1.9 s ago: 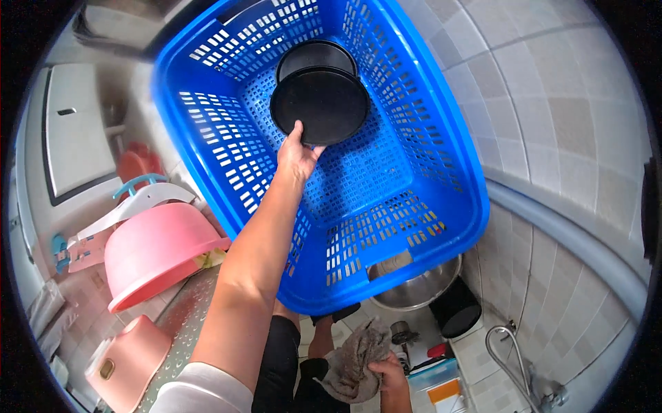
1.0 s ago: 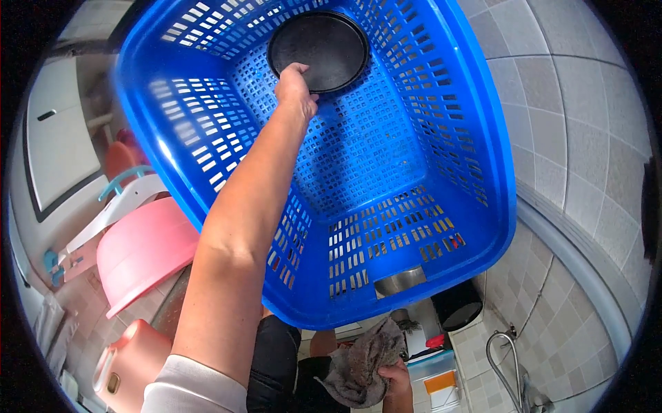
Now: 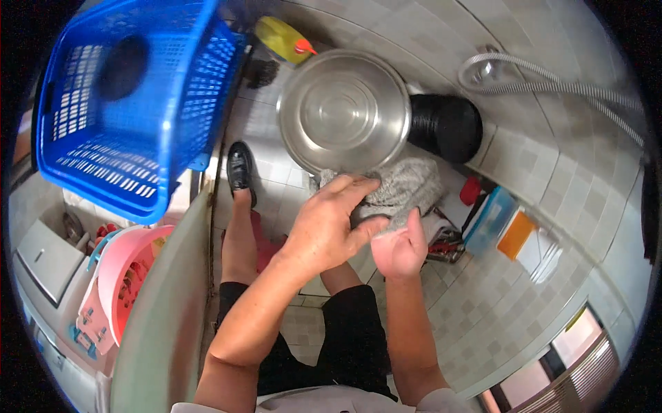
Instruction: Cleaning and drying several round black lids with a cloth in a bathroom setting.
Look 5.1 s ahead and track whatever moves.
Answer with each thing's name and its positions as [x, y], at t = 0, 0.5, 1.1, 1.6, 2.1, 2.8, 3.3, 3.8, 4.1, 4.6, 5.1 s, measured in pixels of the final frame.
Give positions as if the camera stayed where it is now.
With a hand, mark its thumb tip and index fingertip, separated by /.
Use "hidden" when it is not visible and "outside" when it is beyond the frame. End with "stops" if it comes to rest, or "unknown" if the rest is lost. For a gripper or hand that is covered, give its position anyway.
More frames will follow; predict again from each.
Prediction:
grey cloth: [398, 191] [421, 224] [418, 247] [415, 253] [397, 265] [434, 245] [367, 197] [397, 166] [393, 176] [381, 155] [375, 163]
round black lid: [458, 130] [458, 130] [458, 130] [460, 130] [447, 124] [420, 147] [391, 157] [332, 181] [328, 178] [345, 157] [343, 188]
left hand: [381, 217]/[376, 185] [425, 268]/[439, 247] [439, 291]/[446, 282] [432, 150]/[434, 146] [422, 136]/[425, 137] [394, 153]/[401, 137] [378, 205]/[380, 184] [300, 208]/[277, 192] [293, 212]/[294, 165] [310, 151]/[299, 146] [317, 165]/[324, 147]
right hand: [419, 209]/[397, 182] [445, 240]/[424, 226] [455, 259]/[446, 237] [443, 256]/[434, 236] [422, 273]/[412, 255] [450, 254]/[443, 232] [382, 191]/[414, 170] [433, 160]/[404, 156] [431, 171]/[414, 164] [425, 166]/[408, 161] [426, 160]/[410, 154]

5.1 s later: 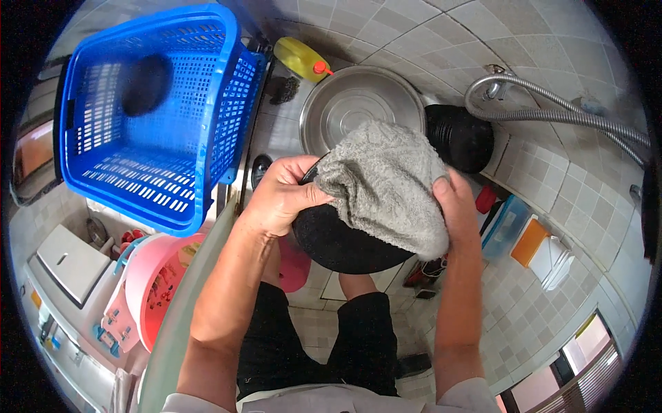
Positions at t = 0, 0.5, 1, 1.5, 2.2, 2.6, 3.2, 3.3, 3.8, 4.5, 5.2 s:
grey cloth: [388, 186] [389, 190] [373, 168] [418, 198] [342, 245] [335, 230] [373, 219] [381, 197] [381, 204] [300, 234] [198, 171]
round black lid: [360, 209] [359, 193] [349, 211] [347, 205] [324, 210] [328, 228] [318, 198] [330, 208] [318, 193] [304, 163] [192, 107]
left hand: [336, 191]/[342, 173] [331, 216]/[332, 198] [343, 225]/[343, 213] [309, 212]/[312, 192] [290, 224]/[312, 216] [307, 234]/[324, 215] [274, 192]/[301, 182] [295, 202]/[320, 194] [272, 183]/[300, 180] [277, 170]/[304, 167] [158, 130]/[188, 120]
right hand: [434, 182]/[421, 173] [415, 206]/[419, 195] [372, 209]/[390, 170] [428, 215]/[417, 189] [367, 288]/[349, 271] [366, 217]/[353, 193] [389, 238]/[386, 218] [399, 210]/[400, 186] [393, 231]/[388, 211] [320, 252]/[311, 233] [225, 188]/[208, 157]

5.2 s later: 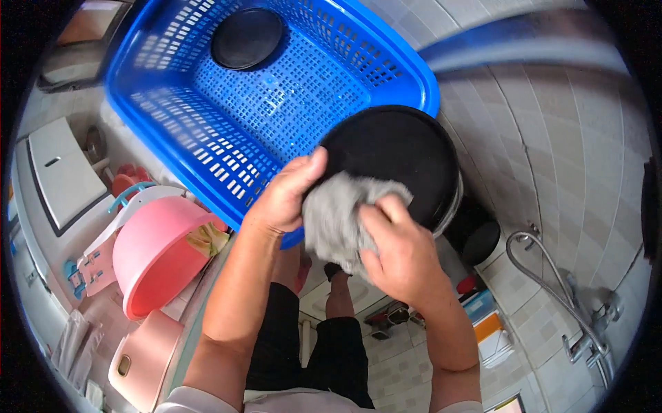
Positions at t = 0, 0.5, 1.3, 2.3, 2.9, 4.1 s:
grey cloth: [343, 217] [393, 263] [370, 284] [412, 258] [433, 296] [429, 317]
round black lid: [387, 173] [277, 75] [246, 49] [252, 41] stops
left hand: [315, 148]/[348, 159] [236, 88]/[249, 84] [229, 66]/[237, 64] [390, 122]/[387, 107] [425, 340]/[437, 332] [451, 237]/[453, 237]
right hand: [368, 248]/[366, 216] [409, 273]/[407, 252] [384, 294]/[386, 278] [417, 288]/[421, 267] [444, 306]/[444, 291] [429, 307]/[443, 299]

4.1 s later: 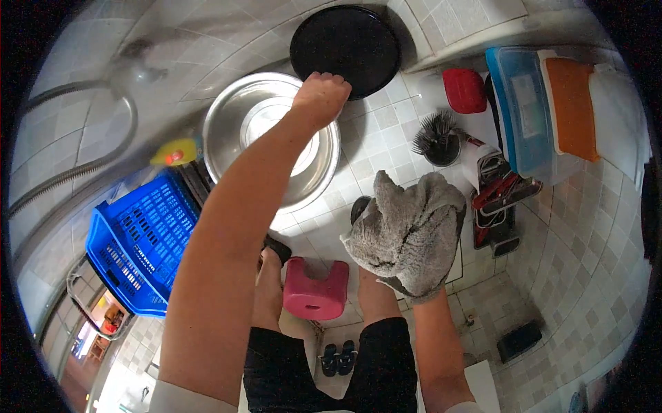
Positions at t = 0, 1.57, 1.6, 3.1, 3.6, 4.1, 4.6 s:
grey cloth: [409, 232] [159, 273] [160, 263] [202, 253] [139, 244] [158, 272] [167, 257]
round black lid: [345, 52] [138, 331] [142, 335] [139, 262] [141, 291] [156, 302] [146, 256]
left hand: [334, 99]/[338, 95] [175, 321]/[163, 320] [175, 324]/[162, 323] [146, 287]/[143, 272] [177, 301]/[164, 283] [186, 304]/[175, 283] [177, 268]/[198, 249]
right hand: [383, 222]/[403, 179] [155, 280]/[162, 233] [154, 271]/[165, 224] [201, 275]/[216, 241] [156, 269]/[137, 233] [143, 259]/[130, 225] [175, 282]/[171, 249]

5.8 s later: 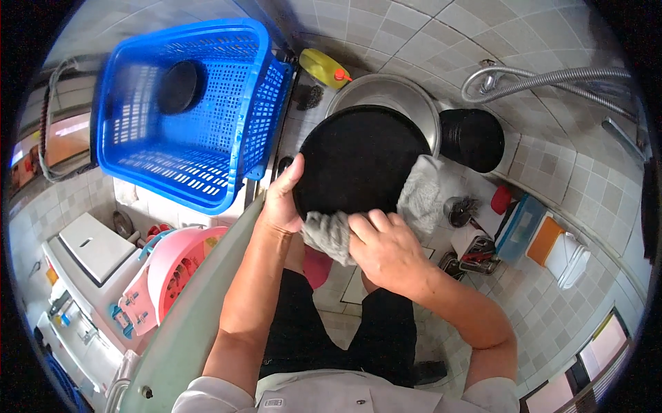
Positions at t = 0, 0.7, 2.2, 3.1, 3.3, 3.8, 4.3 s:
grey cloth: [388, 212] [384, 174] [412, 176] [380, 244] [388, 230] [354, 218] [353, 219]
round black lid: [362, 170] [348, 193] [350, 186] [289, 139] [219, 98] [173, 102] [179, 95]
left hand: [295, 154]/[326, 148] [295, 179]/[318, 170] [323, 168]/[339, 160] [249, 133]/[274, 125] [183, 130]/[202, 113] [181, 121]/[181, 115] [181, 111]/[184, 109]
right hand: [360, 252]/[359, 240] [405, 181]/[403, 169] [416, 183]/[413, 170] [409, 246]/[404, 230] [399, 235]/[397, 219] [362, 223]/[367, 216] [360, 226]/[366, 219]

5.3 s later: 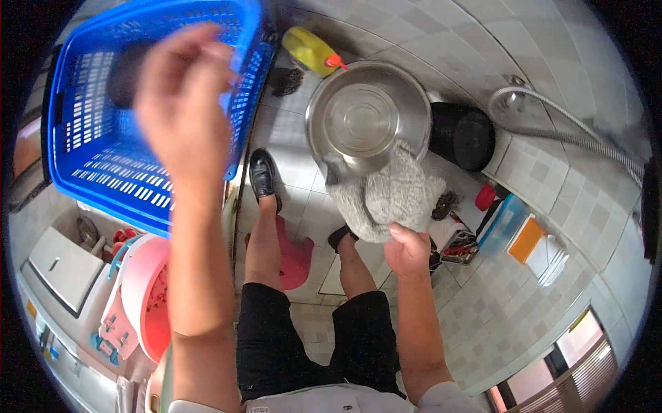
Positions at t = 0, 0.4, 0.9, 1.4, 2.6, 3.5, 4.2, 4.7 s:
grey cloth: [388, 196] [448, 219] [447, 249] [458, 252] [426, 240] [451, 241] [465, 254] [458, 257]
left hand: [229, 49]/[222, 29] [423, 241]/[413, 215] [451, 306]/[460, 300] [453, 301]/[448, 289] [425, 281]/[418, 246] [401, 268]/[408, 259] [444, 158]/[450, 151] [446, 145]/[451, 145]
right hand: [393, 234]/[398, 193] [442, 249]/[451, 218] [421, 263]/[417, 244] [468, 249]/[467, 232] [442, 236]/[425, 223] [491, 267]/[485, 257] [471, 271]/[465, 258] [460, 277]/[452, 265]

